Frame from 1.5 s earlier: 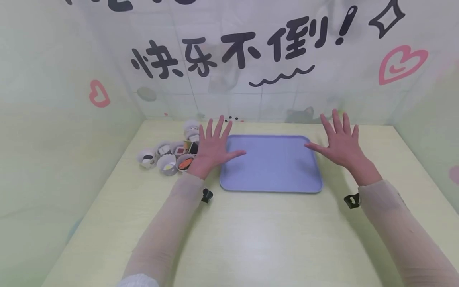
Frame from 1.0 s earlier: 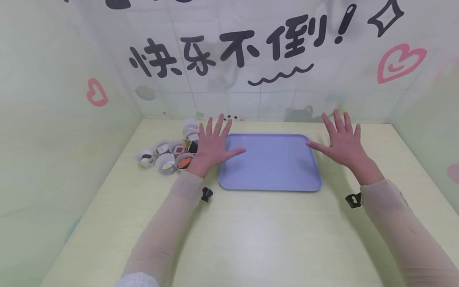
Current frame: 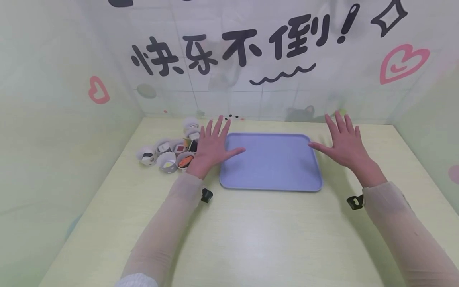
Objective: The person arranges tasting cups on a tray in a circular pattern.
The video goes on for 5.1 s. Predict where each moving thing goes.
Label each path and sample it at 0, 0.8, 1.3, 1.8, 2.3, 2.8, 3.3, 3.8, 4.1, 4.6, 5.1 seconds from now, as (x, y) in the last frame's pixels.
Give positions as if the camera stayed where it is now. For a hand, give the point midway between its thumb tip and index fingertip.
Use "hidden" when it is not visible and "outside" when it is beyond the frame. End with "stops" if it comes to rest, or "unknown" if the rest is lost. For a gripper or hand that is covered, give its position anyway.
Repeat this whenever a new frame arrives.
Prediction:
right hand: (312, 130) (312, 135) (313, 137) (313, 140) (313, 144) (314, 149) (313, 153) (309, 158) (306, 162) (302, 166) (301, 169)

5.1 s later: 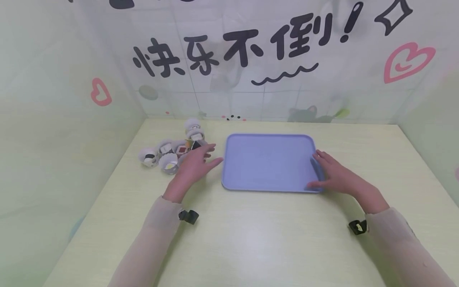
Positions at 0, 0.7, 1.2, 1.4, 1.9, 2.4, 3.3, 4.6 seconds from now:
left hand: (213, 151) (211, 153) (211, 153) (209, 153) (199, 147) (182, 138) (153, 137) (139, 151)

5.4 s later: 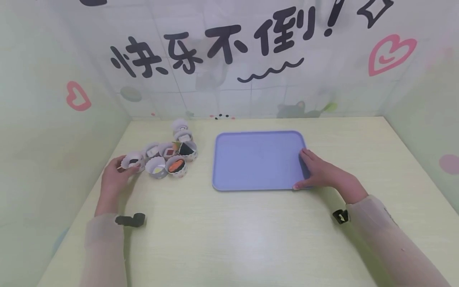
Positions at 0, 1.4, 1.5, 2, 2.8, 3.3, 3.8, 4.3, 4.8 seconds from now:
paper cup with black-and-white sushi: (133, 163) (141, 143) (146, 143) (167, 138) (194, 134) (211, 130) (225, 130) (239, 132) (252, 135)
left hand: (125, 160) (134, 141) (139, 140) (160, 136) (187, 133) (203, 129) (218, 129) (233, 131) (245, 133)

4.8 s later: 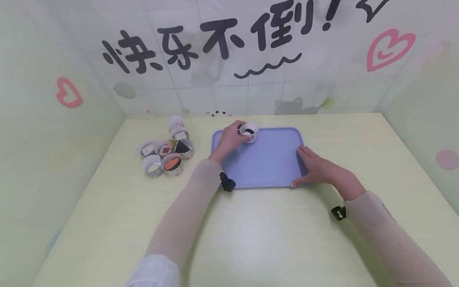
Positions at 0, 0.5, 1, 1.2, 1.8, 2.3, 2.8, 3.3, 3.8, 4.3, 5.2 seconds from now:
left hand: (242, 130) (245, 131) (247, 131) (246, 130) (244, 126) (244, 123) (226, 125) (189, 129) (151, 134) (143, 147) (144, 162)

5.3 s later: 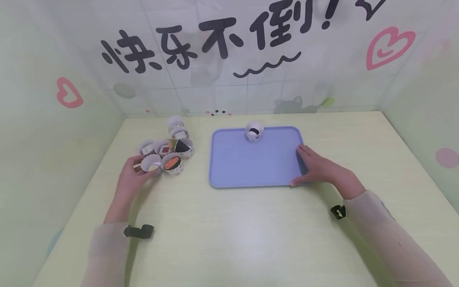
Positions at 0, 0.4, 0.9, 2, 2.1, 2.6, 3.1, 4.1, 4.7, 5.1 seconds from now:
paper cup with yellow-and-white sushi: (151, 165) (150, 166) (145, 161) (160, 153) (163, 153) (175, 153) (194, 153) (232, 149) (255, 149) (264, 145)
left hand: (145, 163) (145, 164) (138, 159) (153, 152) (156, 152) (169, 152) (187, 151) (226, 148) (249, 148) (257, 144)

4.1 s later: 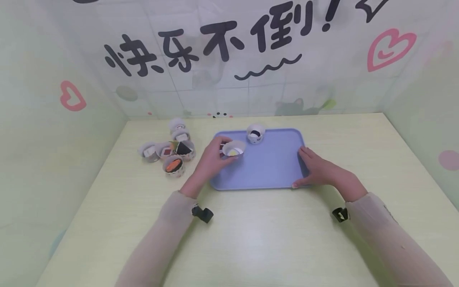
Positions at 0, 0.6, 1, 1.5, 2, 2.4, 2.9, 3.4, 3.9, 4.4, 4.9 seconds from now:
paper cup with yellow-and-white sushi: (233, 151) (257, 151) (265, 147) (274, 142) (275, 143) (272, 141) stops
left hand: (227, 149) (250, 150) (258, 146) (267, 139) (266, 142) (263, 139) (256, 132) (246, 129) (237, 128) (227, 132) (211, 136)

